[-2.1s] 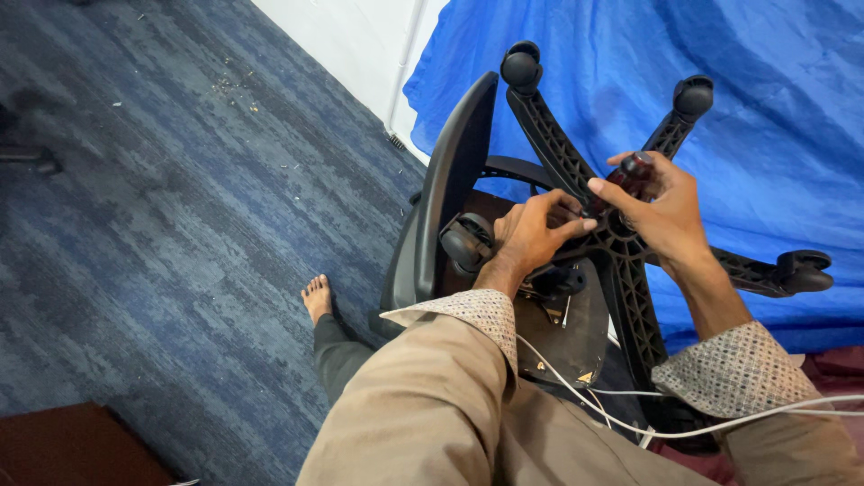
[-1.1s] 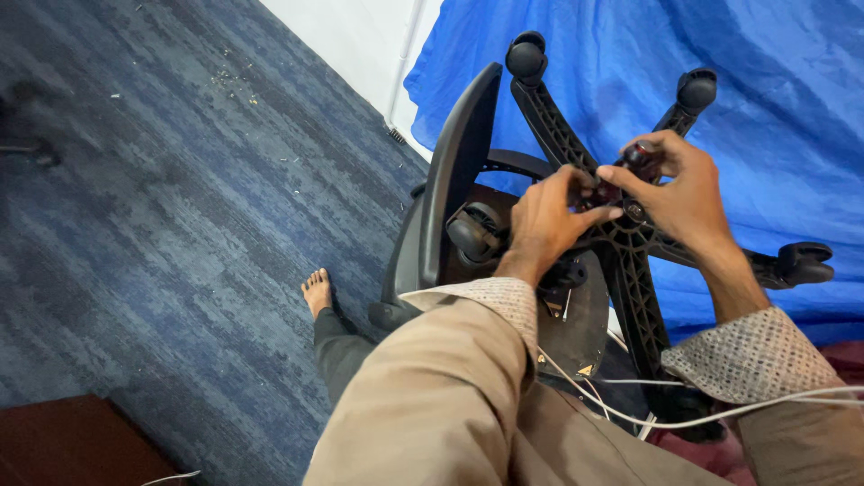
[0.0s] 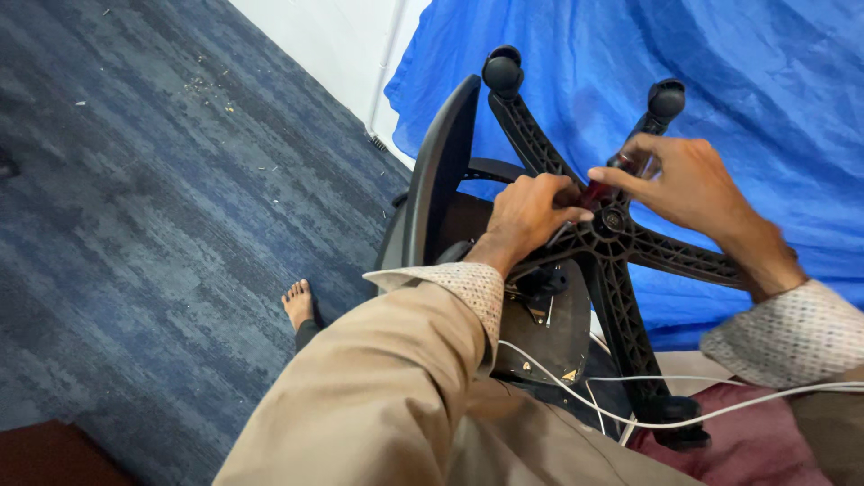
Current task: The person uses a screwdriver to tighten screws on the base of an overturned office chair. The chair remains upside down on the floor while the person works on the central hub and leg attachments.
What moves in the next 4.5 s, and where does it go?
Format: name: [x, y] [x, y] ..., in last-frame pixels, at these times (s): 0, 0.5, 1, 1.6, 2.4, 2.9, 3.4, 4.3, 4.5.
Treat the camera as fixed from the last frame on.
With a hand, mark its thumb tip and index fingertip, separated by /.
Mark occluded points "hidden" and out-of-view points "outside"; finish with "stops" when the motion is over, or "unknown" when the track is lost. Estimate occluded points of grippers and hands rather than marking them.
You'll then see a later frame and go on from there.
right hand: [596, 182]/[622, 165] [607, 174]/[630, 171] [602, 167]/[632, 169] [605, 164]/[630, 175] [607, 177]/[592, 145] [599, 169]/[596, 142] [592, 157]/[591, 150] [582, 169]/[615, 175] [599, 166]/[598, 147]

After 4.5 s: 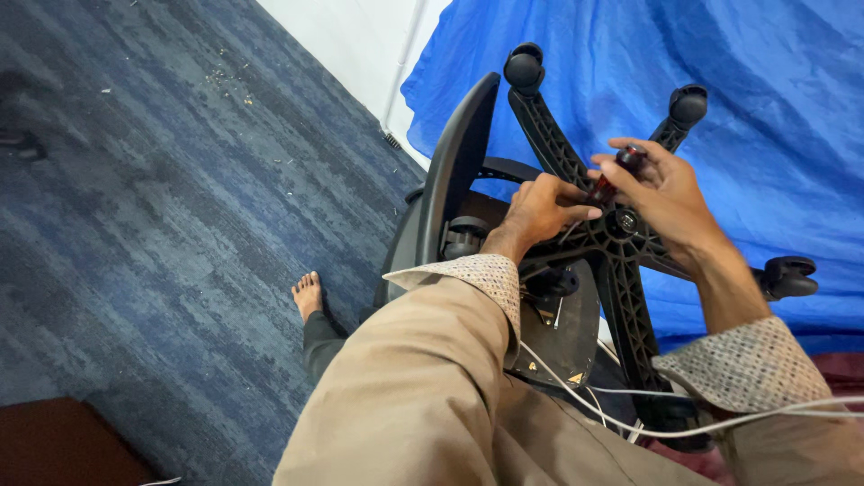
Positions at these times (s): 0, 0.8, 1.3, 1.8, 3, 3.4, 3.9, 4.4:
left hand: [596, 218]/[583, 200] [600, 224]/[584, 195] [595, 227]/[577, 202] [599, 219]/[580, 201] [600, 222]/[586, 193] [595, 223]/[575, 194] [598, 218]/[580, 190] [597, 204]/[587, 182]
right hand: [613, 168]/[612, 149] [608, 176]/[624, 159] [604, 180]/[615, 164] [605, 174]/[614, 166] [583, 163]/[608, 172] [592, 170]/[604, 165] [610, 174]/[611, 161] [610, 175]/[615, 153]

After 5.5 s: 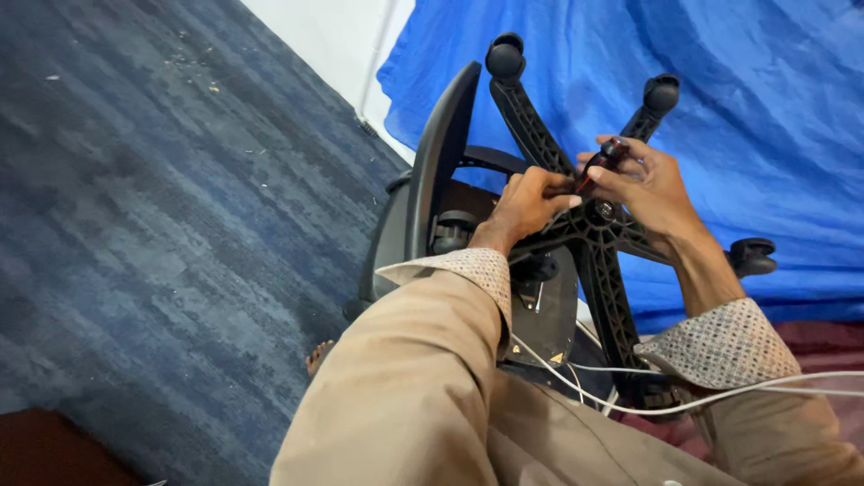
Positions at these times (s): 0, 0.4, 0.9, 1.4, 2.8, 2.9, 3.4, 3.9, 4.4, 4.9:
left hand: [582, 201]/[580, 178] [588, 202]/[570, 181] [588, 219]/[570, 199] [586, 210]/[570, 189] [582, 206]/[574, 185] [579, 204]/[573, 187] [539, 219]/[521, 189] [534, 243]/[539, 220] [522, 260]/[522, 228] [518, 273]/[526, 241]
right hand: [597, 166]/[598, 142] [585, 154]/[589, 149] [577, 170]/[601, 186] [587, 181]/[597, 170] [588, 175]/[606, 165] [596, 173]/[602, 149] [594, 172]/[615, 160] [601, 170]/[616, 157] stops

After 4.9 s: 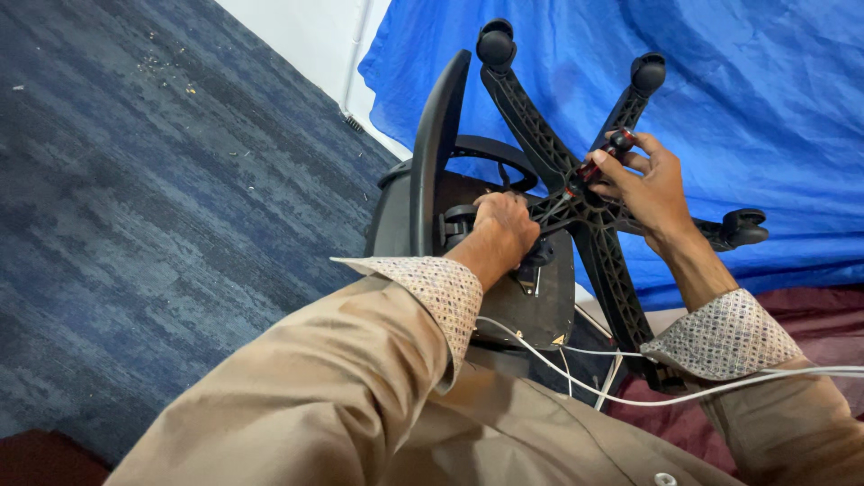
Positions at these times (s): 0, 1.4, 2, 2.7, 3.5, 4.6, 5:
left hand: [514, 266]/[520, 232] [570, 206]/[551, 178] [571, 194]/[558, 174] [580, 197]/[569, 171] [576, 200]/[564, 177] [581, 204]/[565, 180] [584, 214]/[565, 182]
right hand: [599, 155]/[606, 142] [586, 155]/[592, 122] [597, 141]/[608, 127] [598, 159]/[595, 125] [573, 150]/[603, 143] [578, 167]/[605, 148] [590, 165]/[609, 145]

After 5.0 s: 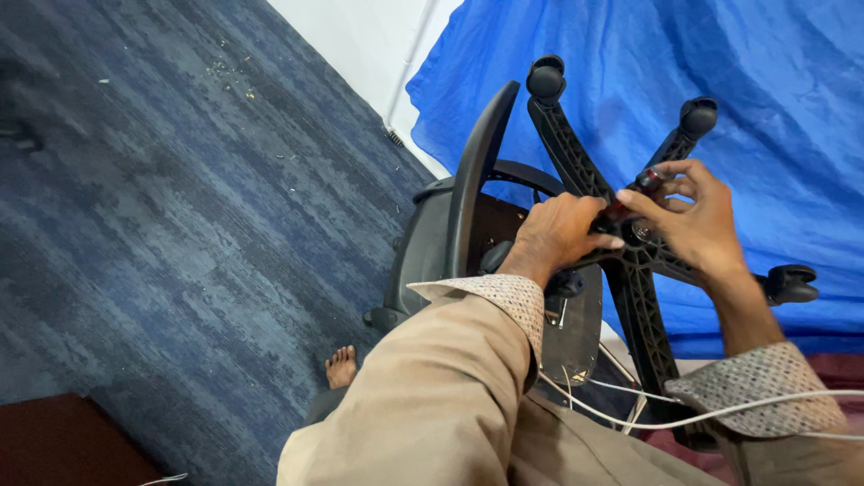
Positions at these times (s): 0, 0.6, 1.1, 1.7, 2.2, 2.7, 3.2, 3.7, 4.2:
left hand: [617, 245]/[600, 212] [614, 237]/[598, 215] [615, 240]/[599, 214] [613, 235]/[593, 214] [616, 239]/[595, 204] [621, 240]/[597, 212] [618, 233]/[601, 194] [609, 226]/[599, 196] [608, 225]/[601, 201]
right hand: [628, 198]/[648, 180] [614, 189]/[636, 194] [621, 191]/[644, 178] [610, 182]/[637, 181] [615, 192]/[644, 176] [635, 203]/[640, 175] [636, 202]/[638, 169] [642, 199]/[640, 162] [632, 184]/[631, 156]

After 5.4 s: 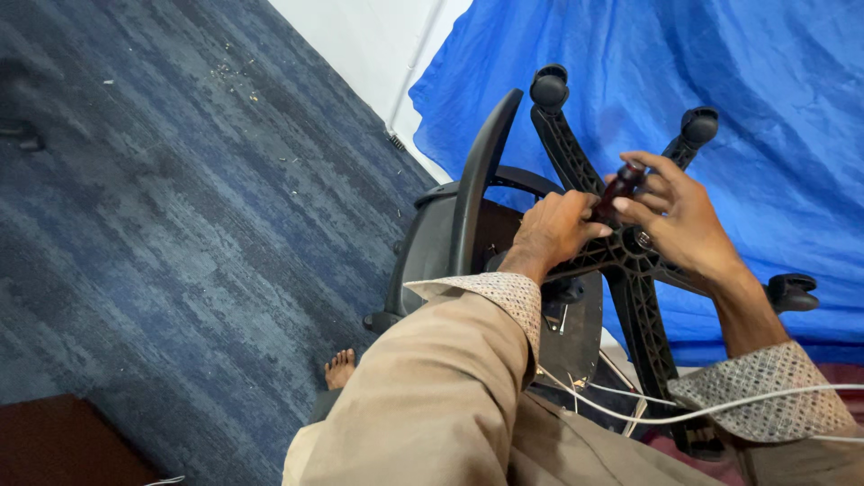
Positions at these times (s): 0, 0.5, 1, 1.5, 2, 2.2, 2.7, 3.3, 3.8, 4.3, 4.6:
red and black screwdriver: [613, 196] [614, 197] [611, 191] [610, 195] [623, 199] [621, 206] [622, 203] [619, 203] [621, 202] [643, 217] [659, 208]
left hand: [613, 230]/[597, 200] [611, 227]/[599, 194] [606, 223]/[590, 200] [606, 223]/[595, 201] [609, 232]/[593, 207] [607, 230]/[597, 200] [606, 234]/[600, 213] [611, 227]/[599, 201] [606, 229]/[600, 210] [580, 255]/[569, 233] [573, 272]/[566, 247]
right hand: [616, 202]/[622, 158] [619, 182]/[628, 150] [611, 178]/[635, 153] [608, 175]/[650, 154] [616, 177]/[638, 175] [631, 202]/[627, 168] [633, 187]/[627, 168] [630, 197]/[628, 163] [627, 203]/[633, 168] [654, 199]/[687, 185] [678, 187]/[713, 175]

